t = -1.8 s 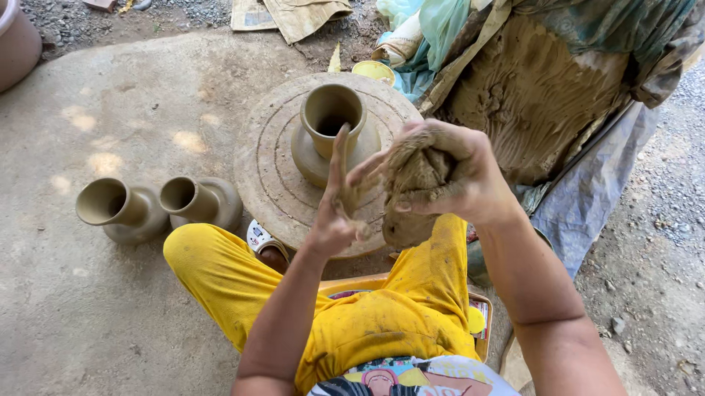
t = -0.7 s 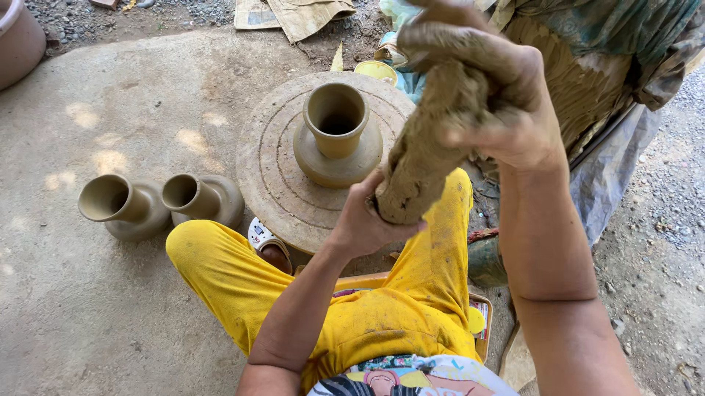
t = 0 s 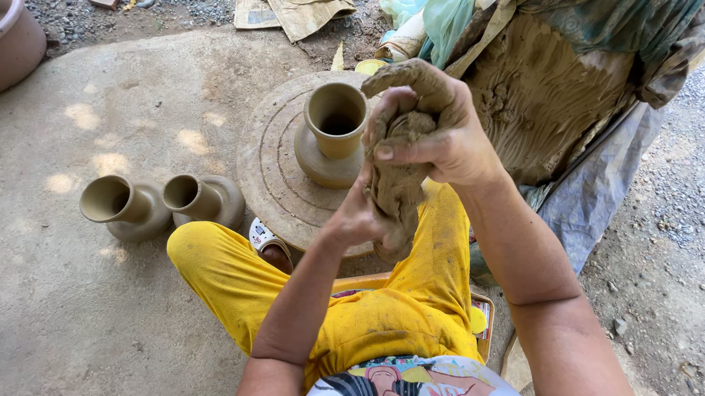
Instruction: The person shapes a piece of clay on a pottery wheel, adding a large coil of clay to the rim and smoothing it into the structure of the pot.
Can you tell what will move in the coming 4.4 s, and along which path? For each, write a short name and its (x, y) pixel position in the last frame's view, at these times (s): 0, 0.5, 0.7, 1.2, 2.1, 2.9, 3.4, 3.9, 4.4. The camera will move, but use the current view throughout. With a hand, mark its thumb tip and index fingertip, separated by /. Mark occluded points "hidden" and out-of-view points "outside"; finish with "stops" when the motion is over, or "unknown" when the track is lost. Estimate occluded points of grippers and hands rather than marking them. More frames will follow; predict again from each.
thick clay coil: (399, 181) (389, 168) (384, 170) (395, 162) (385, 186) (394, 172) (407, 154) (407, 114) (399, 114)
left hand: (411, 226)/(403, 157) (392, 248)/(396, 196) (400, 241)/(394, 197) (370, 220)/(351, 172) (363, 249)/(353, 175) (387, 243)/(382, 170) (393, 241)/(385, 172) (339, 164)/(338, 92) (333, 156)/(342, 92)
right hand: (383, 163)/(378, 102) (375, 130)/(378, 82) (367, 132)/(370, 86) (437, 141)/(420, 116) (374, 197)/(374, 160) (388, 149)/(391, 117) (412, 117)/(420, 87) (474, 67)/(483, 62) (459, 80)/(458, 78)

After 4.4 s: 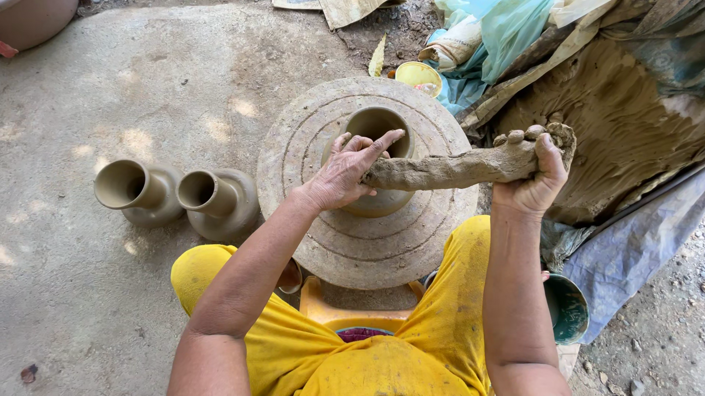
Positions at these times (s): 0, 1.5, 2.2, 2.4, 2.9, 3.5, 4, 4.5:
thick clay coil: (463, 166) (457, 165) (458, 159) (458, 159) (461, 143) (459, 132) (461, 123) (452, 125)
round pottery wheel: (367, 222) (371, 213) (386, 212) stops
left hand: (373, 196)/(398, 131) (372, 157)/(324, 132) (373, 193)/(374, 120) (371, 193)/(391, 129) (382, 193)/(402, 124) (400, 189)/(404, 116) (399, 179)/(403, 116) (397, 169)/(405, 106)
right hand: (547, 139)/(545, 135) (542, 134)/(540, 131) (533, 122)/(528, 119) (531, 118)/(530, 115) (522, 98)/(521, 94) (515, 84)/(517, 80) (503, 71)/(507, 67) (498, 71)/(501, 66)

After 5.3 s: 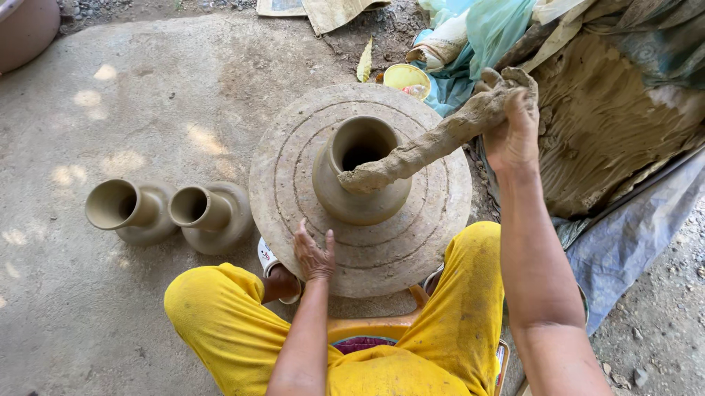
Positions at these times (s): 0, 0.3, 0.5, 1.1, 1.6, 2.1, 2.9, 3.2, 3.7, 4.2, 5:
thick clay coil: (438, 140) (427, 159) (420, 163) (417, 158) (406, 155) (406, 154) (407, 149) (409, 146) (412, 144) (382, 167) (398, 163)
left hand: (329, 230)/(301, 219) (293, 192)/(276, 187) (362, 176)/(329, 122) (369, 196)/(396, 130) (367, 189)/(396, 124) (371, 196)/(399, 125) (385, 193)/(405, 116) (373, 170)/(401, 111) (381, 172)/(401, 113) (316, 242)/(285, 236) (376, 198)/(403, 124)
right hand: (513, 91)/(514, 70) (474, 150)/(504, 100) (461, 155)/(492, 108) (443, 152)/(473, 110) (436, 143)/(460, 109) (432, 143)/(456, 113) (427, 138)/(447, 110) (425, 135)/(444, 109) (424, 134)/(442, 108) (431, 134)/(444, 105) (430, 162)/(433, 136)

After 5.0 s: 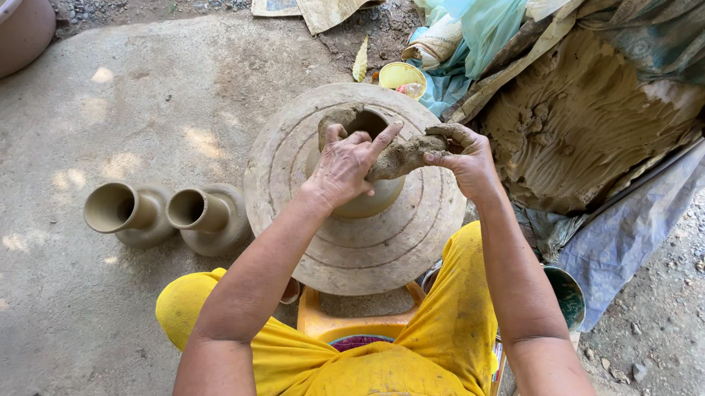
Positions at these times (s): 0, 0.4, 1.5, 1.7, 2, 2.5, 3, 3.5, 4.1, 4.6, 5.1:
thick clay coil: (394, 160) (390, 164) (386, 163) (386, 162) (388, 159) (365, 121) (366, 119) (366, 117) (366, 118) (363, 119) (360, 116)
left hand: (373, 195)/(399, 121) (370, 184)/(396, 123) (374, 206)/(407, 120) (373, 199)/(402, 122) (377, 201)/(396, 114) (382, 195)/(397, 111) (382, 178)/(396, 104) (393, 190)/(399, 107) (396, 189)/(399, 109) (402, 192)/(400, 105) (411, 179)/(394, 96)
right hand: (427, 158)/(429, 133) (418, 160)/(422, 135) (405, 163)/(406, 139) (404, 163)/(406, 137) (404, 158)/(410, 135) (429, 157)/(450, 149) (401, 212)/(426, 199) (391, 224)/(418, 212) (409, 213)/(443, 207) (416, 212)/(450, 207) (399, 222)/(430, 210)

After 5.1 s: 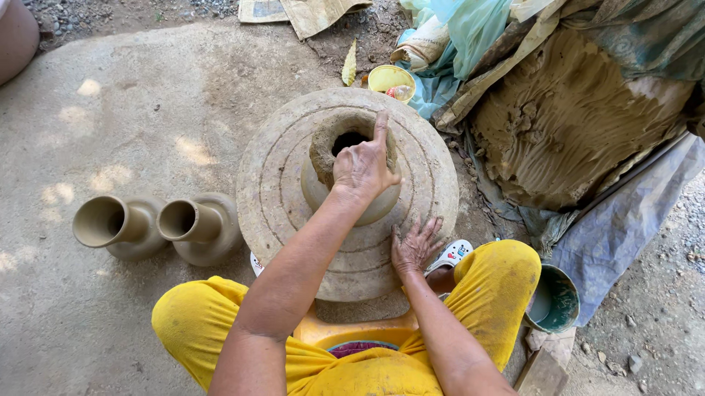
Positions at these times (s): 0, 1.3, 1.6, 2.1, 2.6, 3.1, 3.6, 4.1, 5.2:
small leftover clay lump: hidden hidden hidden (375, 208) (401, 193) (384, 184) (323, 252) (399, 162) (357, 233)
left hand: (401, 185)/(381, 104) (375, 197)/(385, 152) (388, 178)/(393, 139) (394, 162)/(390, 123) (379, 182)/(390, 139) (387, 160)/(386, 126) (391, 168)/(379, 120) (384, 174)/(386, 134) (373, 177)/(375, 126)
right hand: (393, 227)/(423, 214) (394, 171)/(397, 164) (393, 163)/(390, 143) (366, 204)/(371, 194) (390, 200)/(398, 198) (387, 183)/(397, 166) (318, 244)/(315, 238) (398, 174)/(396, 162) (347, 230)/(346, 235)

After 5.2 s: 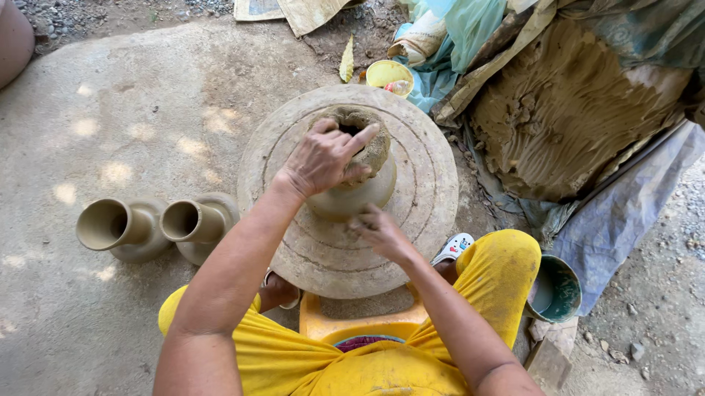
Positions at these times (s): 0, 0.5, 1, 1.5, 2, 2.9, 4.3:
thick clay coil: (355, 121) (346, 118) (343, 116) (352, 121) (352, 119) (345, 124) (356, 145)
wide-necked clay pot: (350, 178) (346, 177) (344, 175) (345, 177) (346, 179) (345, 177) (364, 162)
round pottery wheel: (345, 228) (348, 228) (344, 234) (344, 229) (345, 229) (333, 243) (353, 216)
small leftover clay lump: (359, 224) (387, 171) (386, 187) (384, 203) (383, 184) (345, 218) (635, 178)
left hand: (374, 167)/(376, 116) (382, 164)/(378, 121) (388, 150)/(375, 111) (360, 179)/(364, 126) (373, 190)/(384, 138) (397, 168)/(393, 122) (327, 202)/(294, 164)
right hand: (349, 222)/(347, 227) (389, 173)/(392, 138) (347, 200)/(355, 180) (365, 207)/(376, 212) (379, 183)/(386, 161) (334, 218)/(372, 180) (633, 174)/(651, 148)

